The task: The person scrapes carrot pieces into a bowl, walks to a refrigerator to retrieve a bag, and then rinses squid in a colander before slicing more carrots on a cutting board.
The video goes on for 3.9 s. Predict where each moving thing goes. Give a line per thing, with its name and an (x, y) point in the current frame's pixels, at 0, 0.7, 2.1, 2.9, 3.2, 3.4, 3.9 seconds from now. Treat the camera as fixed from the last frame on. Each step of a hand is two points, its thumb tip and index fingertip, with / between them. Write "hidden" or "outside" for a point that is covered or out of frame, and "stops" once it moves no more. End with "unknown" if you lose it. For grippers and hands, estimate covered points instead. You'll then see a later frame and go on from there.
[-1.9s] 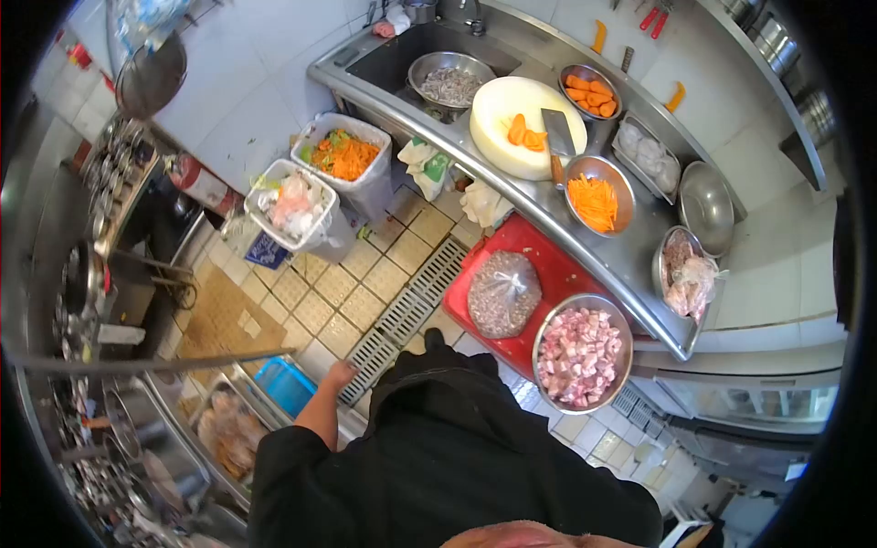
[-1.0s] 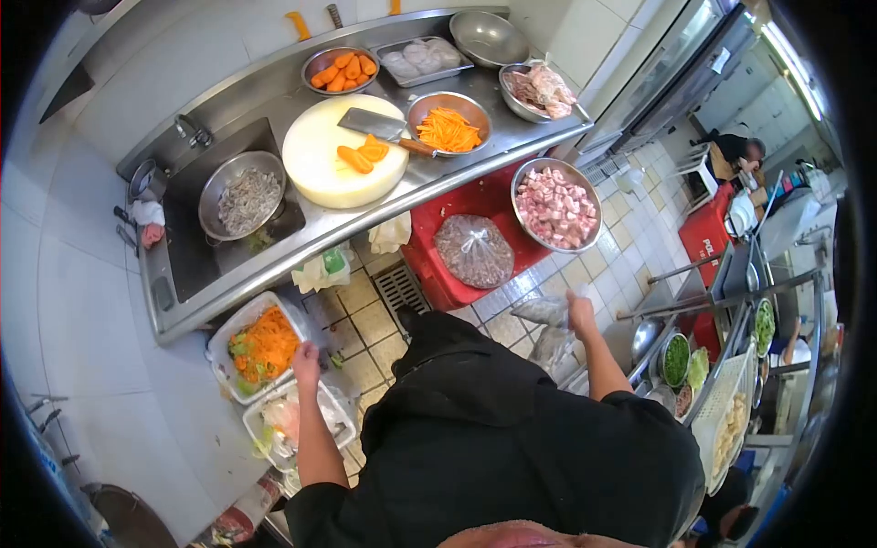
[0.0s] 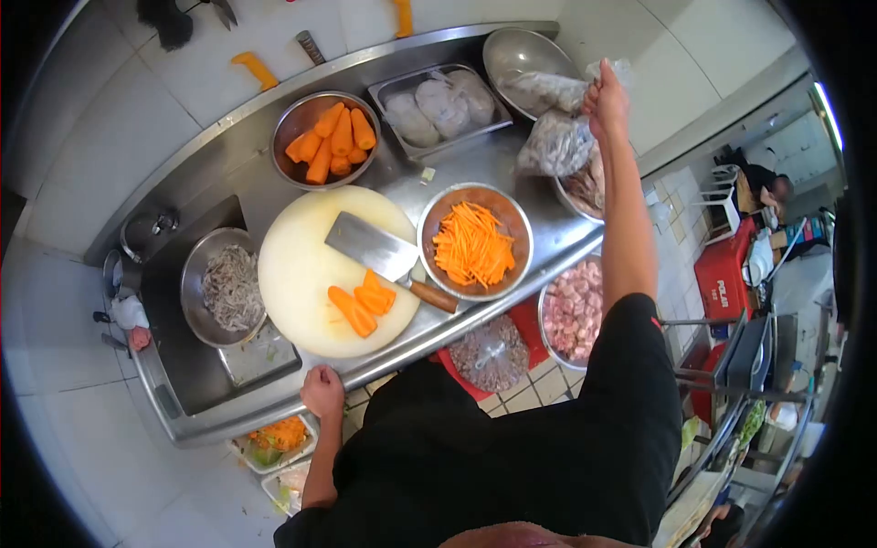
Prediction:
plastic bags of seafood: (558, 121) (529, 93) (541, 91) (519, 69) (450, 87) (368, 136) (239, 246)
large steel mixing bowl: (529, 71) (529, 71) (540, 76) (515, 69) (456, 85) (384, 135) (249, 237)
steel colander: (225, 286) (225, 286) (225, 286) (225, 286) (225, 286) (235, 279) (237, 301)
pile of squid strips: (232, 288) (232, 288) (232, 288) (232, 288) (232, 288) (238, 281) (240, 308)
left hand: (326, 369)/(327, 373) (326, 369)/(327, 375) (323, 369)/(322, 372) (327, 358)/(324, 362) (242, 332)/(247, 336) (245, 318)/(253, 321) (240, 347)/(239, 344)
right hand: (604, 61)/(599, 86) (546, 66)/(549, 73) (542, 114)/(536, 112) (545, 115)/(536, 109) (514, 151)/(504, 151) (467, 217)/(464, 210) (309, 284)/(310, 282)

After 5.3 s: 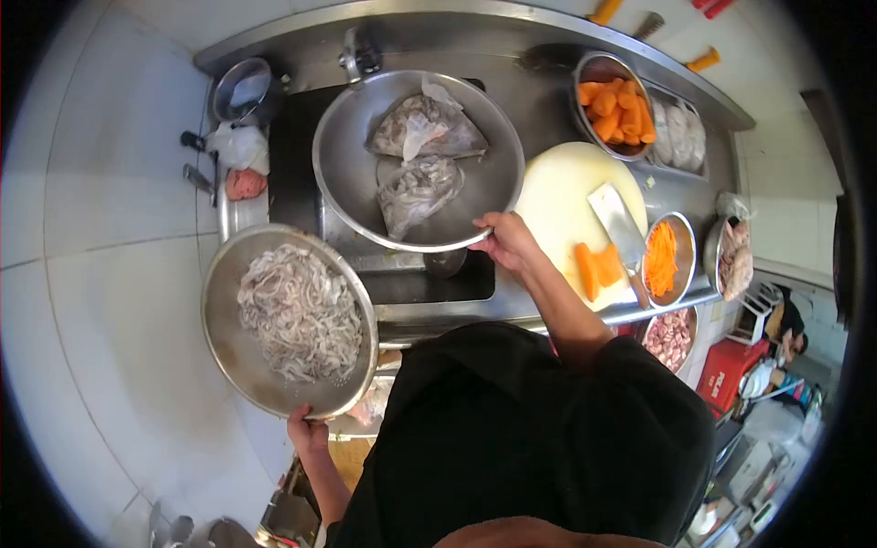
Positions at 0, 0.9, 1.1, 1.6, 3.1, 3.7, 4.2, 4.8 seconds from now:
plastic bags of seafood: (422, 156) (546, 166) (556, 173) stops
large steel mixing bowl: (418, 162) (548, 168) (563, 178) (570, 175) stops
small steel cup: hidden (413, 162) (413, 162) (413, 162) (413, 162) (413, 162) (423, 154) (389, 169)
green vegetable scraps: hidden (384, 206) (384, 206) (384, 206) (377, 203) (358, 377) hidden hidden
left hand: (306, 407)/(303, 394) (292, 402)/(289, 395) (291, 402)/(289, 398) (297, 403)/(296, 395) (297, 410)/(291, 402) (289, 393)/(288, 383) stops
right hand: (476, 215)/(471, 216) (592, 248)/(585, 243) (608, 249)/(607, 245) (394, 223)/(391, 218) (376, 207)/(378, 203) (373, 380)/(356, 367) (430, 162)/(430, 167) (405, 184)/(403, 183)

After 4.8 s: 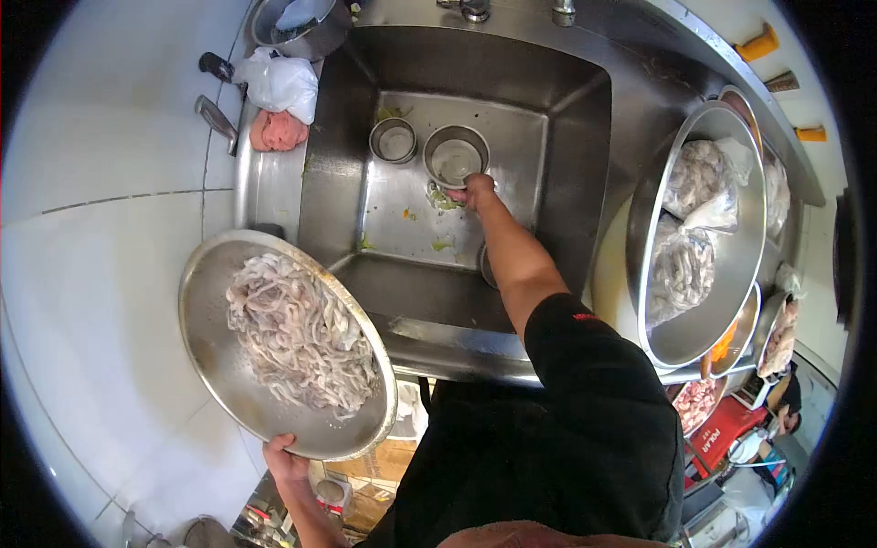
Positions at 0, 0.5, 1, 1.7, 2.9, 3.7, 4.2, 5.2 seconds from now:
plastic bags of seafood: (695, 226) (695, 226) (695, 226) (698, 237) (358, 470) (408, 465) (438, 450) (432, 450)
large steel mixing bowl: (700, 233) (700, 233) (700, 233) (703, 242) (374, 463) (428, 460) (454, 438) (448, 438)
steel colander: (288, 344) (285, 337) (287, 328) (323, 312) (226, 332) (277, 302) (285, 356) (275, 332)
pile of squid strips: (300, 334) (300, 328) (302, 322) (331, 319) hidden (273, 308) (290, 361) (278, 339)
left hand: (289, 436)/(284, 412) (287, 437)/(283, 412) (283, 430)/(282, 408) (261, 401)/(263, 394) (249, 371)/(263, 355) (279, 366)/(287, 358) (261, 402)/(260, 393) (257, 388)/(257, 373)
right hand: (464, 175)/(461, 172) (471, 175)/(472, 180) (665, 345)/(608, 320) (666, 370)/(660, 365) outside outside outside outside/(501, 547)

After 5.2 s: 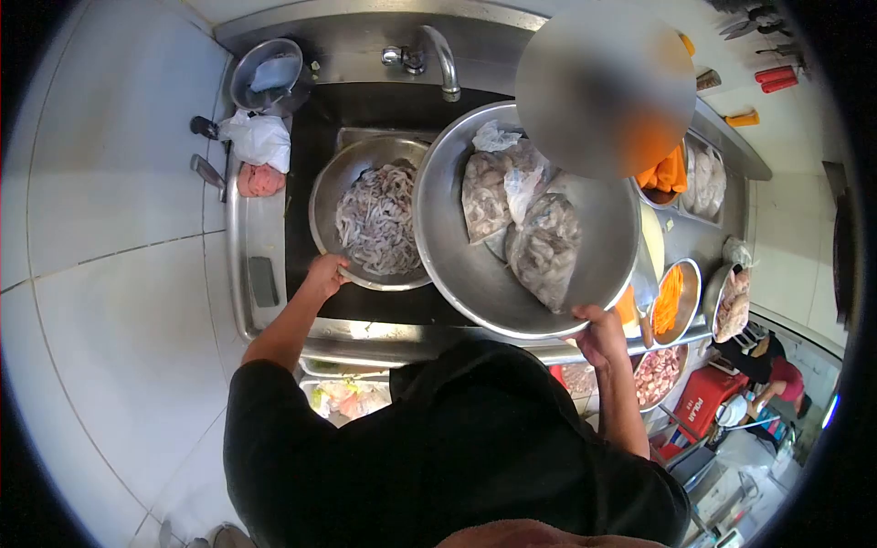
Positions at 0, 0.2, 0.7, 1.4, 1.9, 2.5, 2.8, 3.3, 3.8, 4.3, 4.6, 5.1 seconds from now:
plastic bags of seafood: (522, 218) (517, 216) (493, 195) (483, 197) (546, 203) (535, 196) (476, 185) (453, 174) hidden hidden hidden (483, 186)
large steel mixing bowl: (526, 219) (534, 226) (524, 210) (514, 206) (590, 222) (582, 218) (502, 193) (484, 179) (502, 172) (525, 164) (543, 158) (543, 158)
steel colander: (380, 212) (388, 191) (378, 187) (381, 178) (393, 262) (344, 335) (346, 333) (364, 312) (434, 239) (430, 237) (430, 245) (335, 335)
pile of squid strips: (380, 218) (383, 198) hidden hidden (394, 268) (353, 332) (357, 327) (376, 306) (440, 236) (436, 235) (436, 238) (345, 322)
left hand: (347, 261)/(346, 253) (363, 248)/(361, 241) (408, 237)/(413, 235) (399, 225)/(405, 223) (340, 316)/(338, 310) (311, 429)/(307, 415) (327, 427)/(322, 416) (335, 409)/(330, 393) (372, 303)/(368, 291) (371, 304)/(366, 291) (375, 341)/(367, 324) (354, 415)/(347, 402)
right hand: (578, 308)/(573, 298) (581, 310)/(572, 301) (542, 270)/(536, 259) (538, 257)/(535, 257) (605, 291)/(597, 280) (579, 271)/(572, 263) (506, 245)/(503, 241) (509, 214)/(504, 222) (525, 212)/(493, 214) (499, 231)/(494, 227) (517, 239)/(509, 233) (459, 204)/(444, 217)

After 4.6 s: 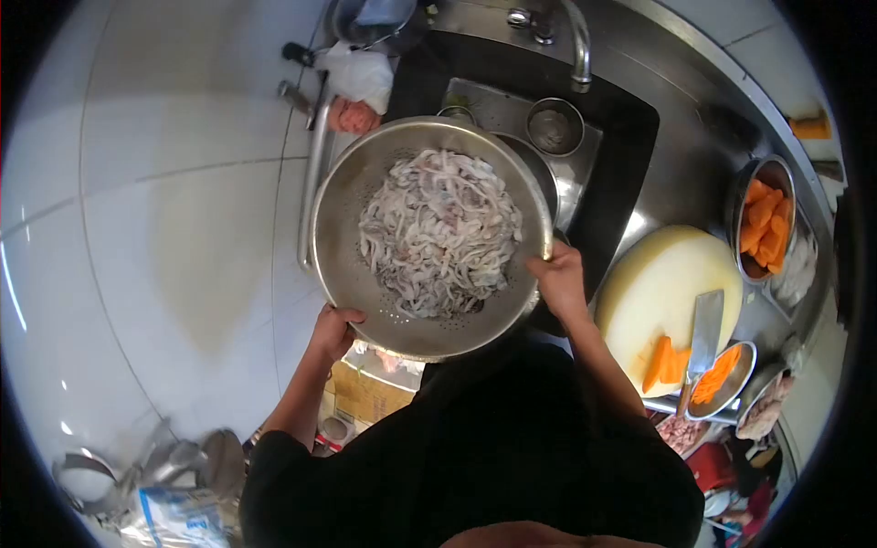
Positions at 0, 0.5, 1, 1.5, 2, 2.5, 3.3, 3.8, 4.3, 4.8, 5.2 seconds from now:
plastic bags of seafood: hidden (513, 187) (498, 193) (494, 192) (495, 205) (572, 189) (688, 249) (695, 266) stops
large steel mixing bowl: (537, 171) (537, 171) (504, 190) (502, 190) (502, 202) (590, 202) (702, 267) (706, 282) stops
steel colander: (432, 238) (348, 292) (345, 307) (344, 307) (352, 302) (353, 294) (347, 293) (350, 295) (348, 305) (343, 308) (346, 299)
pile of squid strips: (440, 233) (361, 283) (353, 297) (351, 297) (362, 291) (362, 284) (358, 284) (360, 286) (357, 296) (350, 299) (356, 290)
small steel cup: (555, 126) (555, 126) (555, 126) (555, 126) (555, 126) (555, 126) (555, 126) (555, 126) (576, 149) (539, 158) (546, 161)
left hand: (360, 313)/(361, 295) (338, 368)/(339, 354) (348, 368)/(348, 353) stops
right hand: (524, 259)/(518, 249) (477, 202)/(464, 211) (553, 167)/(556, 160) (554, 206)/(559, 203) (540, 238)/(541, 241) (616, 287)/(615, 287) (692, 353)/(690, 350) (668, 314)/(688, 293) (557, 173)/(567, 158) (531, 184)/(532, 181) (529, 224)/(526, 211)

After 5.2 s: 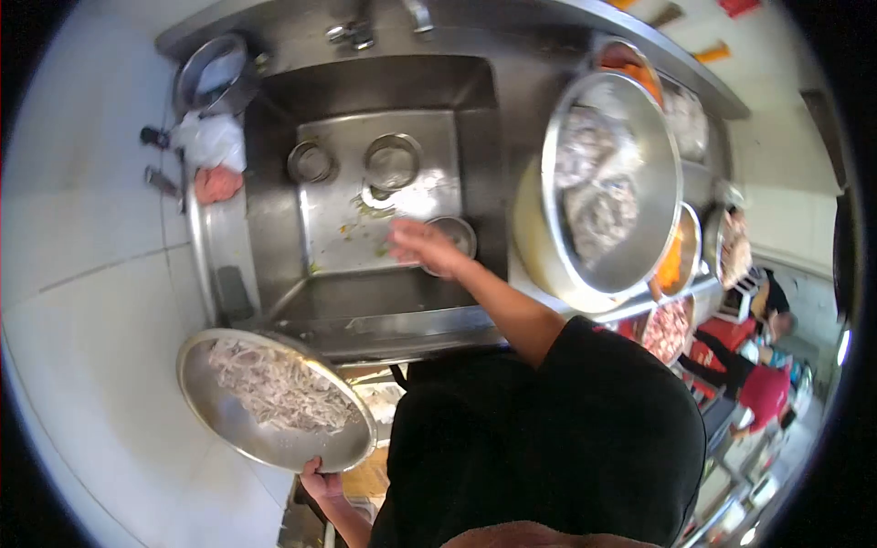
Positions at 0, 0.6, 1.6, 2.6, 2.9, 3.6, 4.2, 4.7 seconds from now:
plastic bags of seafood: (598, 181) (590, 172) (393, 158) (394, 144) (394, 144) (394, 144) hidden hidden
large steel mixing bowl: (611, 184) (608, 178) (401, 153) stops
steel colander: (277, 400) (276, 391) (278, 394) (276, 384) (296, 327) (372, 191) (370, 177) (375, 157)
pile of squid strips: (281, 386) (281, 385) (278, 383) (282, 384) (305, 339) (387, 192) (440, 134) (489, 114)
left hand: (315, 460)/(309, 443) (315, 456)/(308, 444) (321, 458)/(310, 441) (307, 468)/(294, 456) (285, 426)/(270, 407) (317, 230)/(309, 209) (341, 160)/(297, 135) (367, 142)/(322, 93)
right hand: (402, 234)/(396, 224) (589, 268)/(581, 264) (429, 209)/(426, 208) (347, 309)/(335, 299) (384, 306)/(370, 289) (444, 228)/(440, 221) (427, 233)/(430, 231) (425, 236)/(424, 233)

